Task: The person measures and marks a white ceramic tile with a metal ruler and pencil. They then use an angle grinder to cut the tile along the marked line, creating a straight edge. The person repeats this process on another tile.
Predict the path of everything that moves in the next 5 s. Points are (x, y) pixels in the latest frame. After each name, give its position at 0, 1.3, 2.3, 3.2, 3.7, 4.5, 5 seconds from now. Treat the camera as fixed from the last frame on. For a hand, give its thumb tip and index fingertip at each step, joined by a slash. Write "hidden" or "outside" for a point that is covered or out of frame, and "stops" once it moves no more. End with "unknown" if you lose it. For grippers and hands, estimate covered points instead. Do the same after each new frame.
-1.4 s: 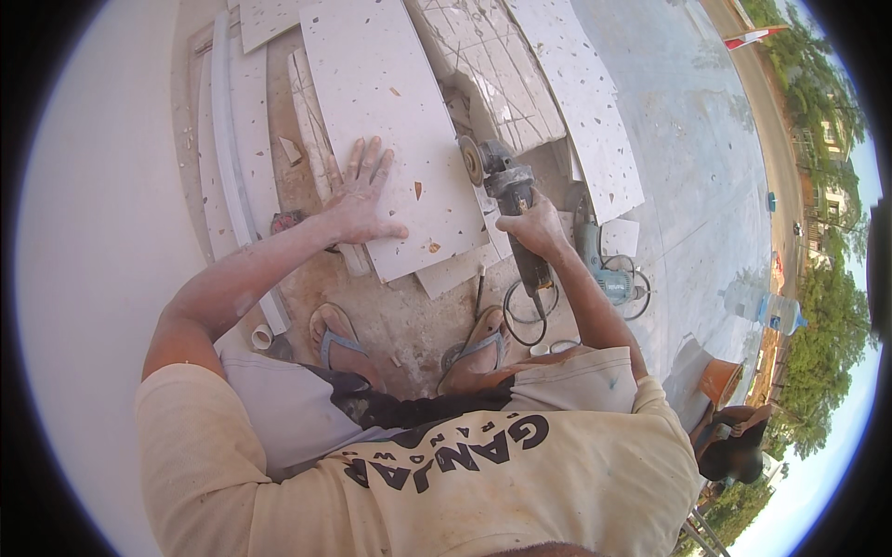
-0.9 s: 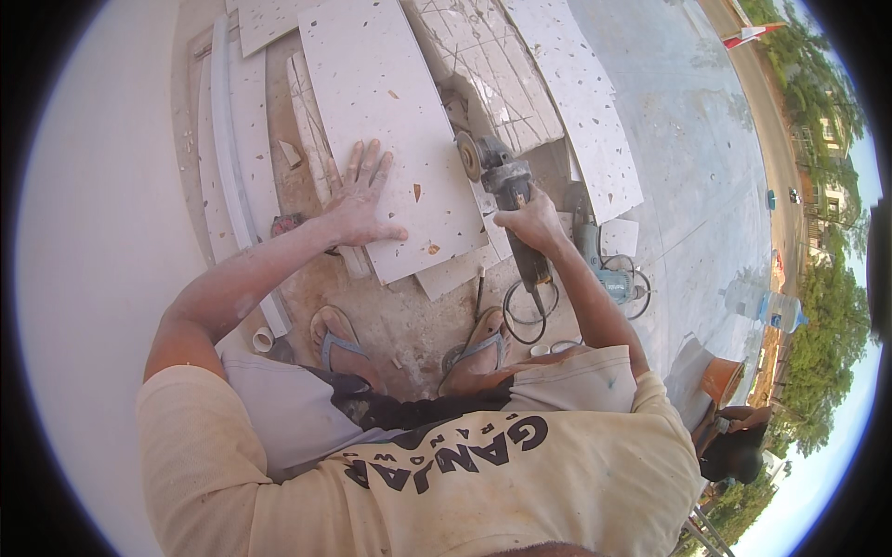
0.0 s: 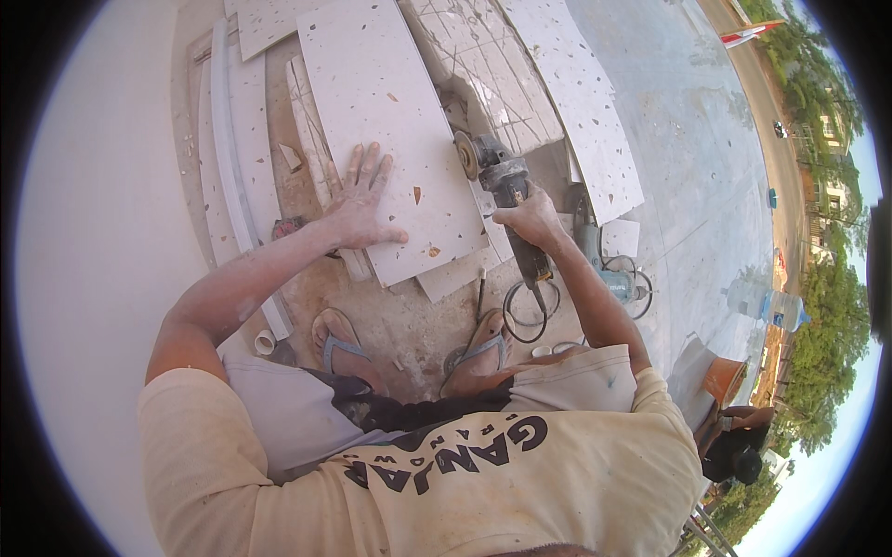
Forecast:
black angle grinder: (510, 195) (506, 183) (502, 171) (497, 156) (493, 150) (488, 146) (487, 142)
right hand: (499, 215)/(513, 193) (493, 202)/(506, 183) (489, 191)/(503, 174) (485, 177)/(504, 158) (481, 171)/(501, 154) (480, 165)/(496, 147) (478, 160)/(495, 145)

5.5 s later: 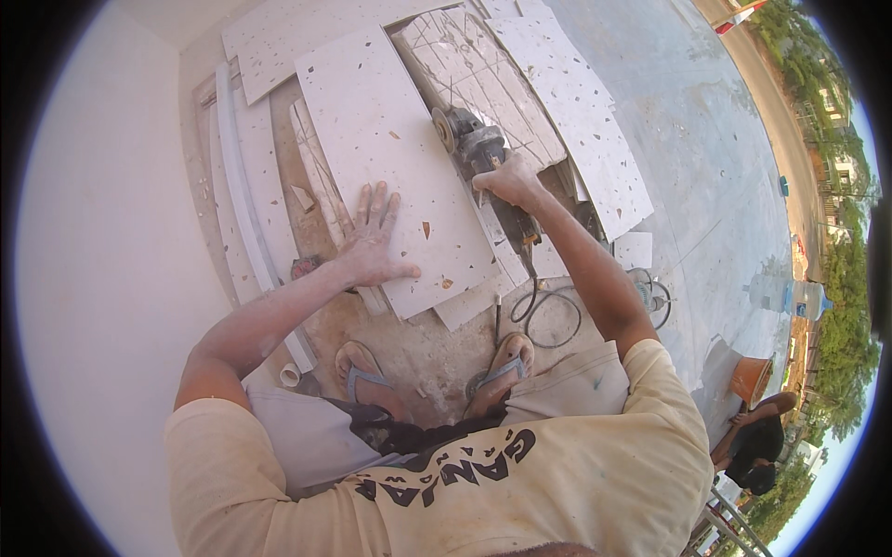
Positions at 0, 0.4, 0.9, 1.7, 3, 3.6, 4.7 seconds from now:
black angle grinder: (489, 164) (488, 159) (520, 159) (530, 207) (530, 229) (527, 234) (524, 222)
white speckled ceramic tile: hidden hidden (395, 169) (409, 201) (421, 216) stops
right hand: (480, 183)/(498, 172) (479, 178)/(496, 172) (505, 179)/(518, 168) (515, 228)/(525, 209) (521, 251)/(530, 229) (521, 256)/(532, 230) (517, 244)/(531, 220)

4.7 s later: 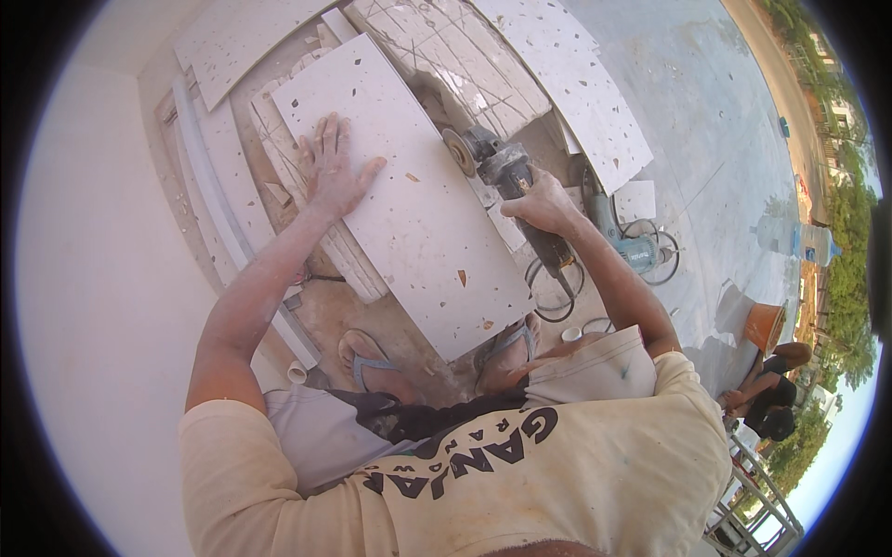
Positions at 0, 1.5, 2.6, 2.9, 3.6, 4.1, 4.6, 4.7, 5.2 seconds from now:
black angle grinder: (514, 184) (511, 176) (502, 160) (500, 159) (495, 153) (492, 147) (489, 142) stops
right hand: (508, 210)/(522, 180) (503, 202)/(519, 171) (498, 187)/(507, 162) (495, 185)/(506, 161) (491, 177)/(500, 155) (487, 172)/(502, 147) (482, 168)/(497, 145) (481, 167)/(497, 145) (477, 163)/(493, 139)

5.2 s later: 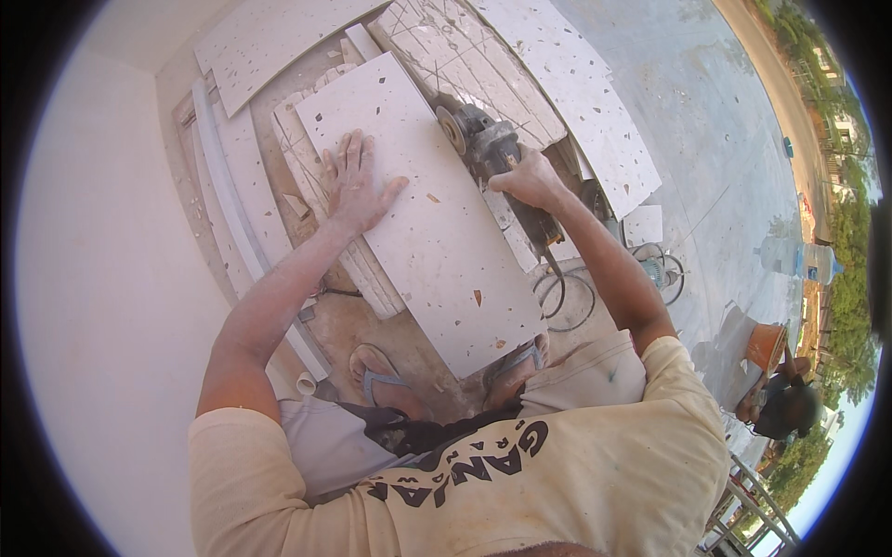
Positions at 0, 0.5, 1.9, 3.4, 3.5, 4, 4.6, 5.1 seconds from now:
black angle grinder: (502, 160) (498, 153) (494, 148) (517, 167) (513, 168) (506, 167) (508, 178) (505, 174)
white speckled ceramic tile: (421, 212) hidden (422, 212) (434, 229) (438, 236) (439, 243) stops
right hand: (494, 185)/(510, 162) (492, 176)/(507, 152) (489, 170)/(506, 150) (505, 195)/(521, 167) (504, 196)/(519, 167) (499, 191)/(511, 163) (505, 206)/(516, 176) (501, 201)/(513, 175)

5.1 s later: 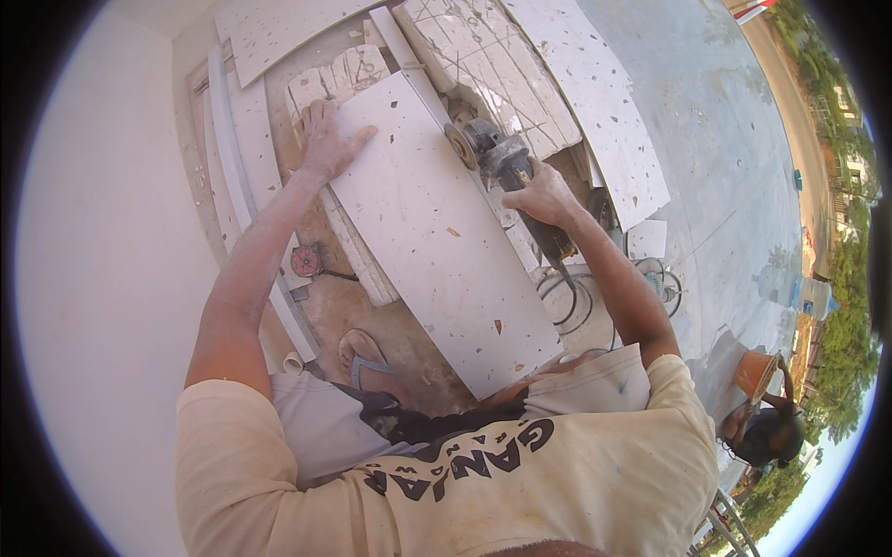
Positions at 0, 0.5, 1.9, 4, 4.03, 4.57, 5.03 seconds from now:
black angle grinder: (516, 173) (513, 169) (503, 157) (494, 144) (494, 144) (489, 139) (488, 136)
right hand: (508, 200)/(523, 174) (507, 197)/(520, 172) (498, 185)/(513, 160) (490, 170)/(507, 147) (490, 170)/(507, 147) (485, 163)/(501, 140) (483, 161)/(501, 138)

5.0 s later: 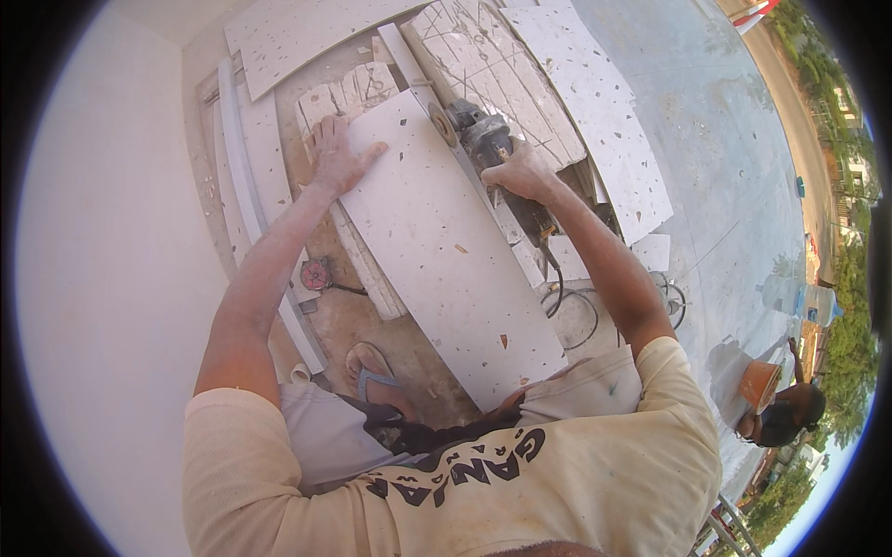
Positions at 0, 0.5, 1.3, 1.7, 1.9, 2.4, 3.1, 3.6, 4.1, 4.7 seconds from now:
black angle grinder: (495, 153) (492, 152) (489, 145) (487, 142) (486, 141) (485, 136) (482, 133) (479, 130) stops
right hand: (490, 178)/(508, 155) (489, 177)/(508, 152) (484, 170)/(503, 143) (482, 168)/(500, 145) (482, 165)/(497, 145) (481, 159)/(494, 142) (477, 156)/(491, 139) (476, 152)/(489, 138) stops

